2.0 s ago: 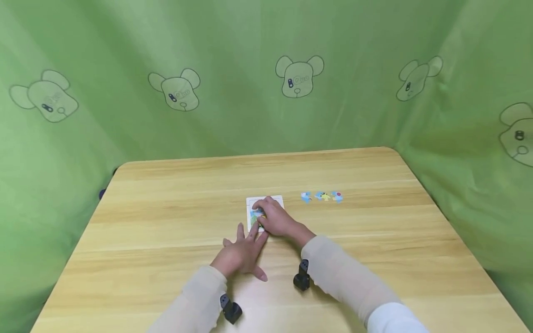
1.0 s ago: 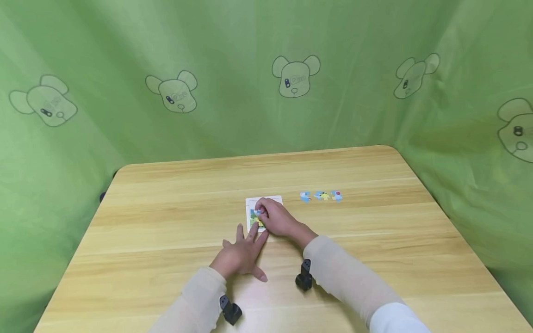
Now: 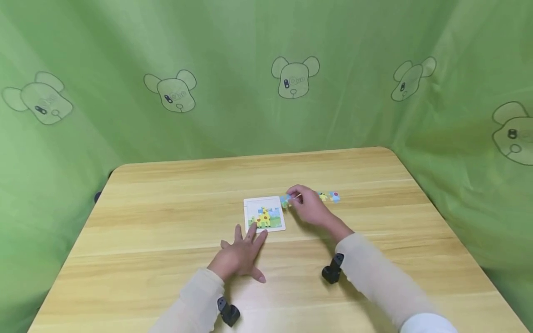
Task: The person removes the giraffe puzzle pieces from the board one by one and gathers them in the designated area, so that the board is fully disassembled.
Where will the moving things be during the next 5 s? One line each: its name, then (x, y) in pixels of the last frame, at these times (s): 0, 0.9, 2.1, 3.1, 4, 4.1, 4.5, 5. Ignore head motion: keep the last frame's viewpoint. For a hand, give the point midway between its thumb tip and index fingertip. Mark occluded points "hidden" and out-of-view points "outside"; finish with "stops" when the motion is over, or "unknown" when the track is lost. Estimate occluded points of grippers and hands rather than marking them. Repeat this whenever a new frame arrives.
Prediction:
blue and green puzzle piece: (286, 201) (306, 211) hidden (307, 212) stops
right hand: (301, 197) (320, 208) (290, 204) (275, 212) stops

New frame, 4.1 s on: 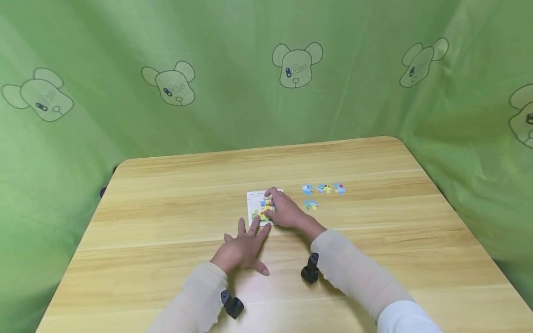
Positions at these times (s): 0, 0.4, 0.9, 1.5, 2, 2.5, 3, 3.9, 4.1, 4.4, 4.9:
yellow giraffe neck puzzle piece: (267, 205) (267, 205) (268, 203) (274, 202) (288, 196) (304, 194) (318, 194) (327, 201) stops
right hand: (277, 203) (278, 203) (280, 203) (286, 199) (299, 194) (316, 191) (330, 190) (340, 200) stops

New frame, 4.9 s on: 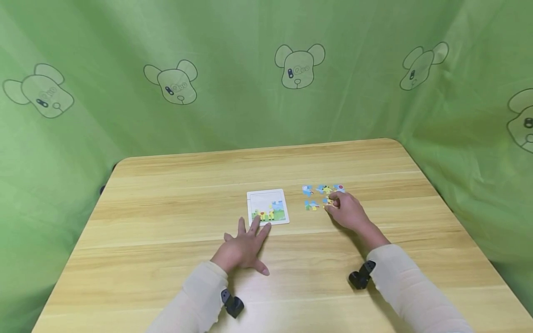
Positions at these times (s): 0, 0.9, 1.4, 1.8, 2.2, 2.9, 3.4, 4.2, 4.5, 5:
right hand: (339, 202) (339, 202) (336, 197) (322, 195) (310, 195) (294, 201) (291, 203) stops

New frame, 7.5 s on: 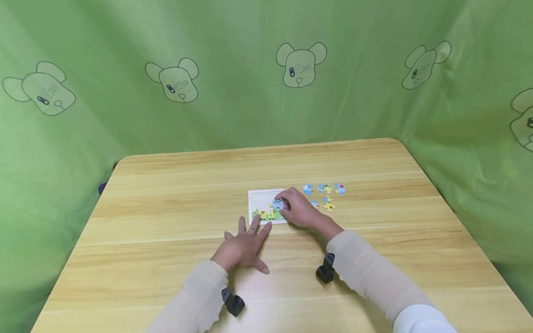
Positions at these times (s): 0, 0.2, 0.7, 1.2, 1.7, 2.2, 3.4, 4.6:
light blue puzzle piece: (277, 204) (277, 204) (277, 204) (282, 202) (287, 199) (293, 197) (326, 196) (345, 203)
right hand: (291, 204) (290, 204) (291, 201) (296, 199) (302, 195) (308, 192) (342, 190) (357, 199)

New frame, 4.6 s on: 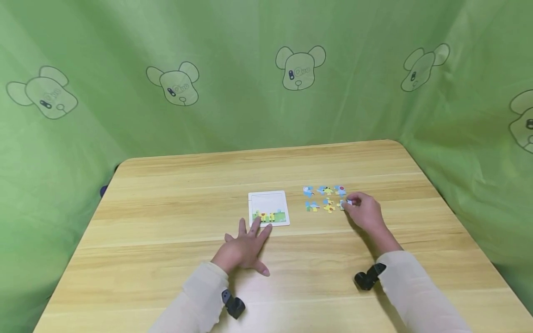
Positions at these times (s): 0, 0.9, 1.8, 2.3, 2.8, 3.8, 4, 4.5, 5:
right hand: (357, 200) (354, 195) (294, 201) (279, 208) (272, 210) stops

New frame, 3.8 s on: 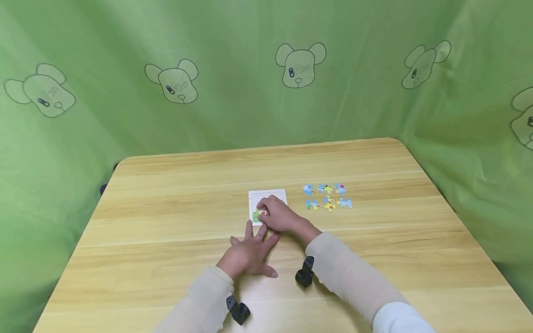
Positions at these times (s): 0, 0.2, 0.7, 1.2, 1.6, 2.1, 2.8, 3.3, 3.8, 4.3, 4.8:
green corner puzzle piece: (257, 216) (257, 216) (257, 216) (258, 213) (263, 208) (272, 206) (293, 211) (306, 216) (313, 220) stops
right hand: (271, 211) (272, 211) (271, 210) (275, 209) (280, 206) (288, 204) (307, 203) (319, 208) (325, 213) stops

